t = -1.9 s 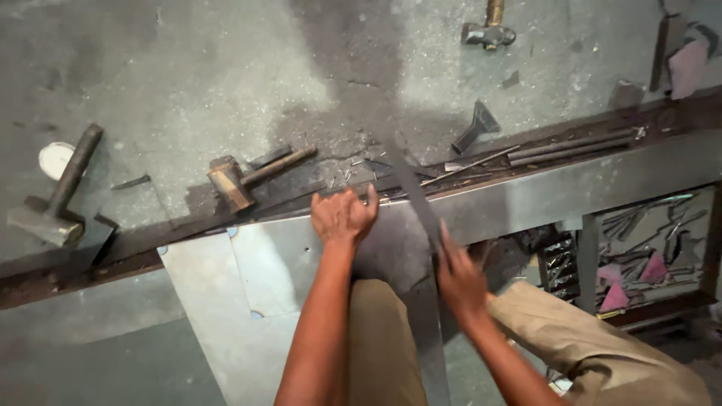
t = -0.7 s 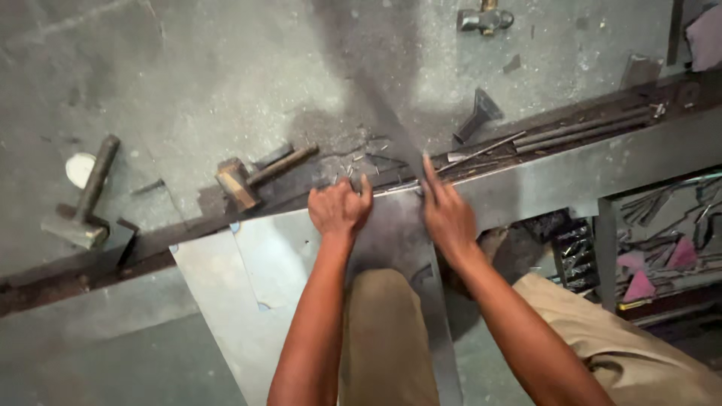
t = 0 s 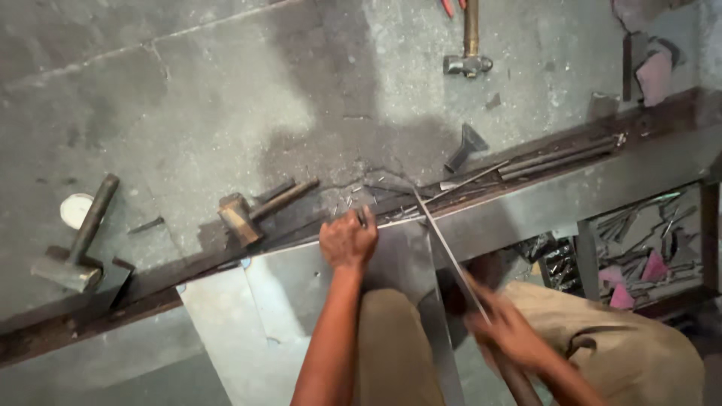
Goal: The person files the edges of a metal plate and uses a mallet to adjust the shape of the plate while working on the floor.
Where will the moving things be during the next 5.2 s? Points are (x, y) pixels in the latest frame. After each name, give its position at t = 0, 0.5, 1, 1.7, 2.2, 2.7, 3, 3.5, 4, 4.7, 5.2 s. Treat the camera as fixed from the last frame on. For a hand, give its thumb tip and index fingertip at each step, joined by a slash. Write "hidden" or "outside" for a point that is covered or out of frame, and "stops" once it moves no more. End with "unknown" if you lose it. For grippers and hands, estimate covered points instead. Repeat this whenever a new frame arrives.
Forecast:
long flat metal file with handle: (465, 282) (462, 314) (421, 235) (451, 303) (533, 220) (499, 227) (442, 212) (448, 213) (436, 239) (430, 214) (472, 255)
left hand: (366, 207)/(355, 222) (365, 208)/(354, 223) (363, 208)/(352, 222) (362, 204)/(355, 220) (347, 235)/(328, 219) (349, 234)/(330, 223) (350, 234)/(333, 223) (352, 233)/(335, 224) (349, 232)/(331, 222) (342, 235)/(326, 226) (339, 237)/(324, 227)
right hand: (458, 306)/(456, 263) (452, 337)/(449, 286) (416, 276)/(434, 232) (436, 305)/(436, 249) (520, 242)/(484, 200) (522, 246)/(476, 221) (465, 229)/(457, 218) (462, 231)/(442, 212) (446, 280)/(433, 230) (436, 267)/(431, 219) (458, 268)/(457, 224)

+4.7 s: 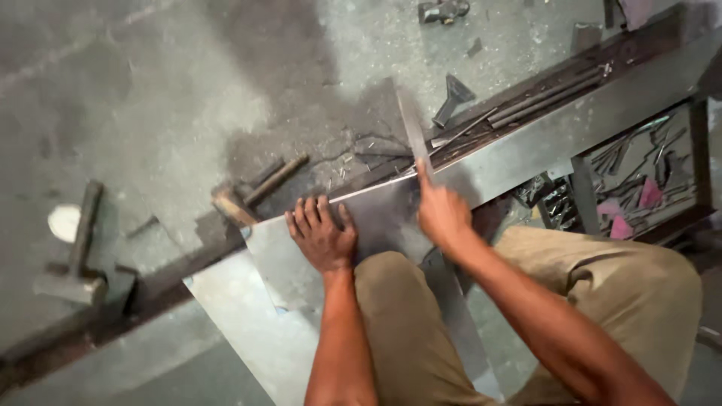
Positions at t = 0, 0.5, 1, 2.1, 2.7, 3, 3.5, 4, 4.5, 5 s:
long flat metal file with handle: (425, 169) (472, 203) (447, 178) (455, 189) (451, 186) (419, 165) (415, 181) (558, 168) (536, 167) (479, 184)
small rectangular metal plate with hole: (344, 241) (347, 241) (347, 242) (346, 239) (343, 237) (342, 236) (341, 236) (336, 227) (382, 251) (383, 242)
left hand: (339, 203)/(322, 197) (337, 206)/(320, 198) (337, 207)/(320, 199) (340, 201)/(323, 193) (334, 202)/(317, 195) (331, 204)/(315, 196) (331, 200)/(316, 192) (336, 178)/(315, 176) (423, 234)/(414, 219) (331, 207)/(290, 218)
right hand: (438, 221)/(426, 174) (460, 218)/(453, 175) (430, 212)/(449, 172) (454, 205)/(447, 186) (446, 210)/(449, 170) (407, 193)/(429, 150) (425, 201)/(422, 174) (555, 198)/(560, 167) (536, 193)/(541, 157) (484, 209)/(491, 175)

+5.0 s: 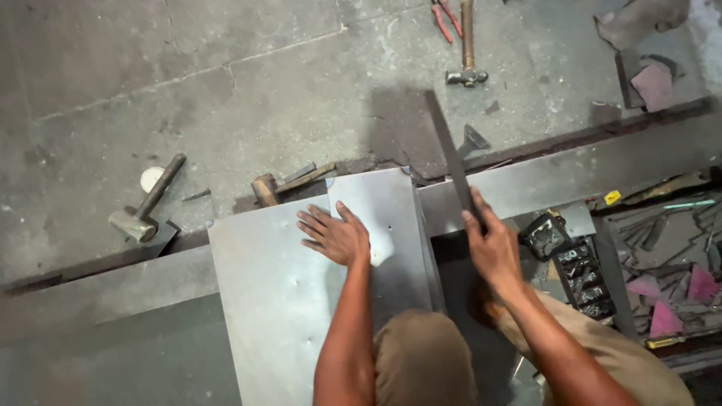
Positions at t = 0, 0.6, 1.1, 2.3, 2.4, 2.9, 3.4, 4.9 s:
long flat metal file with handle: (463, 189) (408, 161) (407, 168) (426, 216) (409, 163) (409, 160) (413, 169) (446, 229)
small rectangular metal plate with hole: (379, 246) (382, 250) (382, 249) (383, 249) (382, 249) (377, 228) (380, 246) (384, 249)
left hand: (339, 200)/(305, 204) (342, 218)/(310, 217) (346, 219)/(311, 216) (344, 218)/(312, 215) (343, 217)/(311, 214) (340, 210)/(308, 207) (347, 219)/(315, 216) (344, 220)/(313, 219)
right hand: (465, 212)/(475, 185) (418, 198)/(418, 173) (416, 201)/(417, 175) (436, 238)/(431, 205) (424, 203)/(421, 174) (423, 198)/(422, 172) (424, 208)/(424, 184) (432, 236)/(436, 209)

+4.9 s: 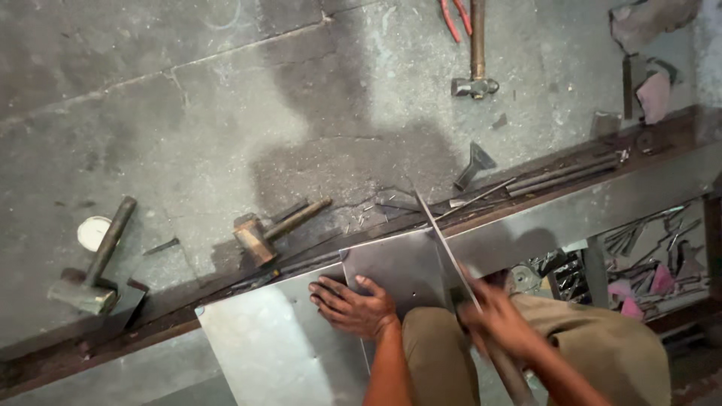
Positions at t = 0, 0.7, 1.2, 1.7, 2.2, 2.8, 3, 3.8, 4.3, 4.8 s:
long flat metal file with handle: (468, 288) (431, 233) (433, 237) (473, 233) (473, 233) (430, 233) (450, 298) (428, 308) (440, 279) (481, 245)
right hand: (457, 300)/(453, 258) (428, 265)/(436, 223) (418, 248)/(429, 208) (483, 249)/(450, 230) (480, 256)/(442, 230) (436, 262)/(425, 225) (464, 321)/(442, 266) (442, 330)/(425, 270) (449, 299)/(430, 241) (474, 272)/(424, 242)

